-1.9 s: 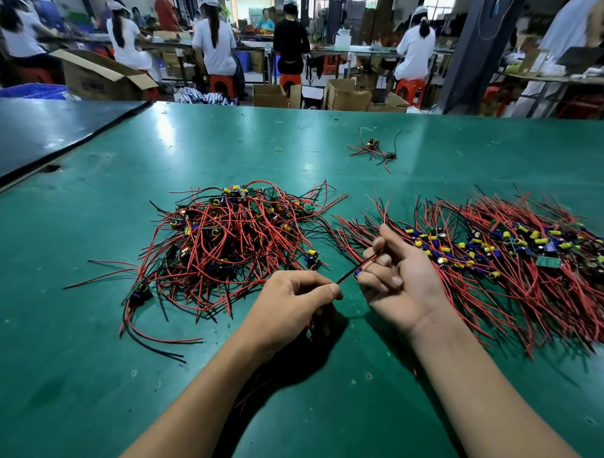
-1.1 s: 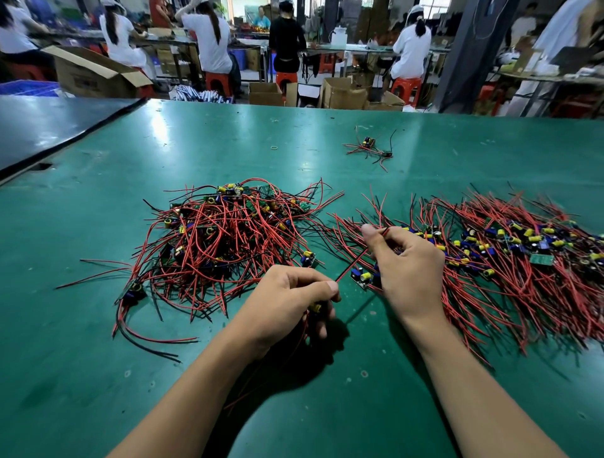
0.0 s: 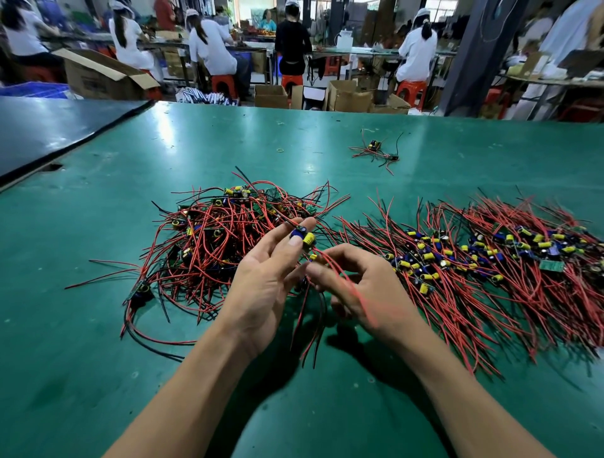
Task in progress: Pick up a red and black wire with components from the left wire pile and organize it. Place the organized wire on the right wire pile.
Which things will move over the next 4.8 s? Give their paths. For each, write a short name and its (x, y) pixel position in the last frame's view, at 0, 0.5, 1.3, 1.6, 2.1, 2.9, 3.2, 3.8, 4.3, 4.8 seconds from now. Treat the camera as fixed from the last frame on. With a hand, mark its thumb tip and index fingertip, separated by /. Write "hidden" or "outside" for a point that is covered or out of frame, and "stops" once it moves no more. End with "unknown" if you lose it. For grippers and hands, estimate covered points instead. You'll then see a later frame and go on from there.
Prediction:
red and black wire with small circuit board: (304, 238) (324, 266) (324, 307) (331, 310) (333, 314) (377, 248) (367, 270) hidden hidden hidden
red and black wire with small circuit board: (316, 261) (316, 261) (316, 261) (316, 261) (316, 261) (316, 261) (316, 261) (329, 277) (359, 269) (359, 281)
left hand: (301, 241)/(305, 224) (328, 250)/(342, 269) (337, 289)/(342, 303) (347, 294)/(352, 306) (347, 300)/(353, 311) (320, 272)/(311, 270) (313, 284)/(308, 272) (304, 270)/(295, 272) (302, 258)/(304, 260) (353, 284)/(339, 263)
right hand: (306, 266)/(313, 264) (341, 253)/(346, 271) (329, 253)/(315, 279) (354, 236)/(338, 260) (380, 224)/(370, 239) (368, 246)/(371, 235) (337, 261)/(334, 247) (316, 278)/(337, 301) (338, 258)/(338, 256) (339, 236)/(332, 249)

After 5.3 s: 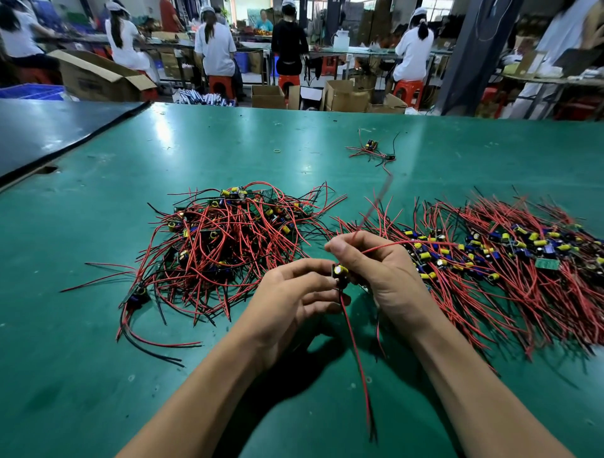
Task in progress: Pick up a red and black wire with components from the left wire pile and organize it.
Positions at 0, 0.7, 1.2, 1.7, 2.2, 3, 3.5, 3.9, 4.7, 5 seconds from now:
red and black wire with small circuit board: (341, 274) (332, 298) (327, 307) (320, 306) (331, 309) (329, 315) (312, 261) (321, 254) (332, 313) (336, 310)
left hand: (333, 289)/(342, 275) (338, 287)/(348, 285) (334, 288)/(340, 296) (326, 277)/(327, 288) (340, 283)/(338, 292) (342, 293)/(340, 304) (310, 241)/(311, 249) (322, 256)/(319, 243) (344, 301)/(344, 306) (344, 299)/(348, 302)
right hand: (332, 240)/(332, 252) (327, 260)/(346, 270) (326, 253)/(332, 279) (317, 258)/(311, 282) (378, 228)/(355, 247) (372, 234)/(368, 246) (329, 263)/(335, 261) (335, 236)/(334, 268) (325, 271)/(345, 292) (339, 248)/(347, 271)

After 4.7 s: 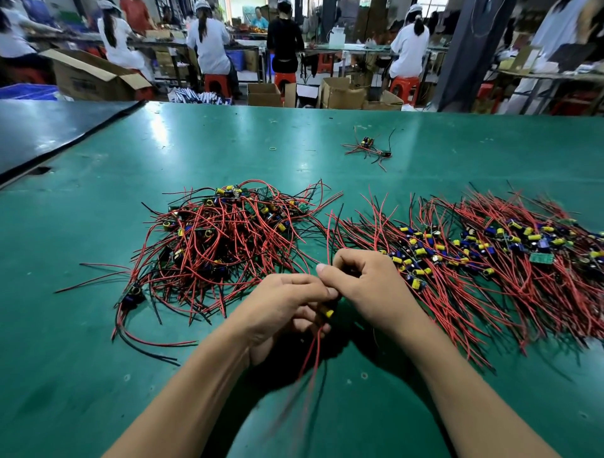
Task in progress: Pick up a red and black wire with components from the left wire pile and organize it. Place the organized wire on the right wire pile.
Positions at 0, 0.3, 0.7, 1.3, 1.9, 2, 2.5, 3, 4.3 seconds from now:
red and black wire with small circuit board: (325, 310) (329, 307) (331, 311) (331, 313) (311, 266) (339, 245) (363, 261) hidden hidden
red and black wire with small circuit board: hidden hidden hidden hidden hidden (294, 283) (296, 283) (305, 270) (327, 303)
left hand: (337, 298)/(337, 303) (337, 296)/(341, 299) (341, 296)/(345, 303) (342, 292)/(342, 306) (296, 243)/(313, 261) (294, 242)/(307, 256) (302, 287)/(301, 264) (308, 255)/(304, 274) (337, 290)/(337, 293)
right hand: (318, 269)/(338, 290) (332, 245)/(340, 269) (353, 224)/(341, 253) (375, 223)/(370, 232) (308, 267)/(316, 255) (329, 247)/(335, 241) (339, 255)/(340, 247) (306, 275)/(306, 254) (326, 247)/(331, 265)

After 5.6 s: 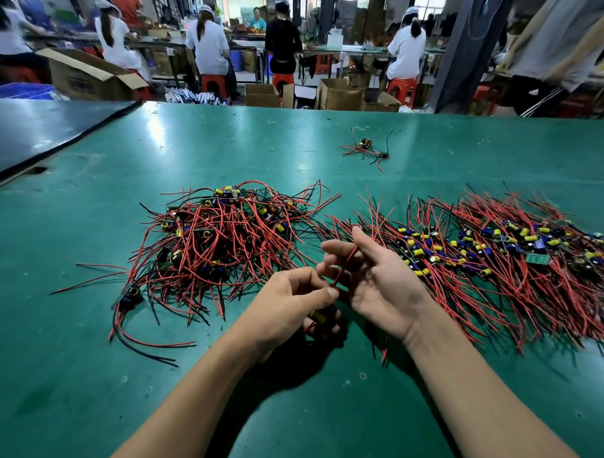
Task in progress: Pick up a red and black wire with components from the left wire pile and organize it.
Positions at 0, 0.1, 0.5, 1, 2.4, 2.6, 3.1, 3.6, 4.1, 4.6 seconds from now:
red and black wire with small circuit board: (323, 315) (321, 315) (318, 310) (320, 316) (312, 233) (320, 240) (319, 295) (315, 301) stops
left hand: (334, 293)/(328, 297) (331, 290)/(325, 296) (326, 289)/(319, 295) (332, 297)/(324, 301) (297, 250)/(295, 237) (304, 251)/(310, 246) (335, 291)/(328, 280) (321, 282)/(323, 284) (333, 288)/(330, 294) (326, 284)/(317, 299)
right hand: (350, 226)/(320, 250) (339, 230)/(309, 254) (328, 244)/(318, 261) (375, 220)/(347, 233) (333, 227)/(334, 248) (337, 232)/(342, 252) (318, 257)/(327, 272) (312, 264)/(310, 274) (340, 243)/(324, 255) (315, 254)/(307, 278)

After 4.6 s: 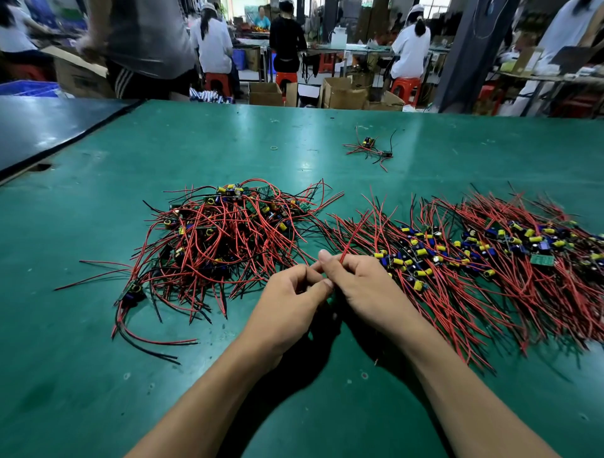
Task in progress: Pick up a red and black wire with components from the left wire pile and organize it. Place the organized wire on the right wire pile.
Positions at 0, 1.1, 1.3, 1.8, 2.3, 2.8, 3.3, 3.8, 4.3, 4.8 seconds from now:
red and black wire with small circuit board: (316, 302) (318, 311) (317, 309) (320, 272) (341, 256) (356, 274) hidden hidden hidden hidden
red and black wire with small circuit board: hidden hidden hidden hidden hidden hidden hidden (259, 232) (275, 247) (297, 227)
left hand: (329, 282)/(320, 297) (337, 290)/(333, 300) (333, 282)/(331, 292) (281, 232)/(316, 252) (298, 242)/(318, 255) (287, 260)/(266, 235) (288, 240)/(292, 233) (295, 244)/(300, 245) (340, 297)/(342, 304) (304, 251)/(311, 276)
right hand: (318, 253)/(310, 277) (384, 212)/(365, 253) (387, 208)/(351, 242) (368, 213)/(342, 231) (334, 252)/(341, 248) (326, 266)/(324, 265) (330, 253)/(330, 260) (326, 259)/(324, 266) (313, 265)/(308, 272) (346, 238)/(348, 225)

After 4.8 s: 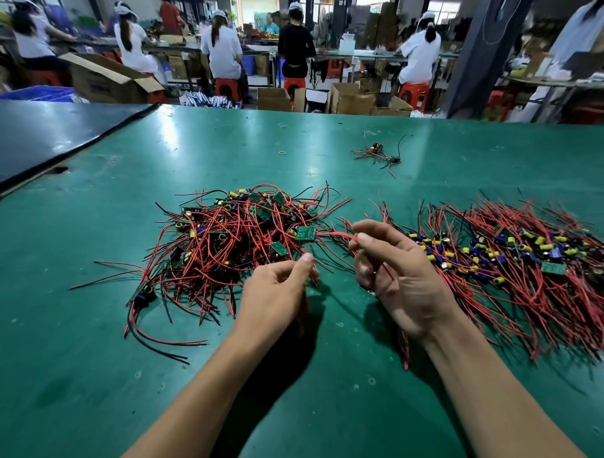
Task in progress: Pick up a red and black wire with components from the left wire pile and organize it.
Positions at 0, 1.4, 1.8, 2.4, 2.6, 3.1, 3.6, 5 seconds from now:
red and black wire with small circuit board: (306, 233) (330, 299) (331, 308) (322, 310) (323, 310) (329, 316) (326, 318) (324, 320)
left hand: (312, 256)/(318, 282) (342, 287)/(346, 286) (342, 294)/(353, 295) (342, 289)/(349, 299) (340, 289)/(347, 302) (342, 293)/(351, 306) (341, 292)/(346, 306) (344, 298)/(349, 310)
right hand: (354, 244)/(356, 231) (327, 270)/(315, 268) (328, 271)/(340, 269) (335, 265)/(310, 268) (335, 259)/(316, 267) (350, 242)/(337, 275) (334, 258)/(328, 278) (377, 234)/(369, 237)

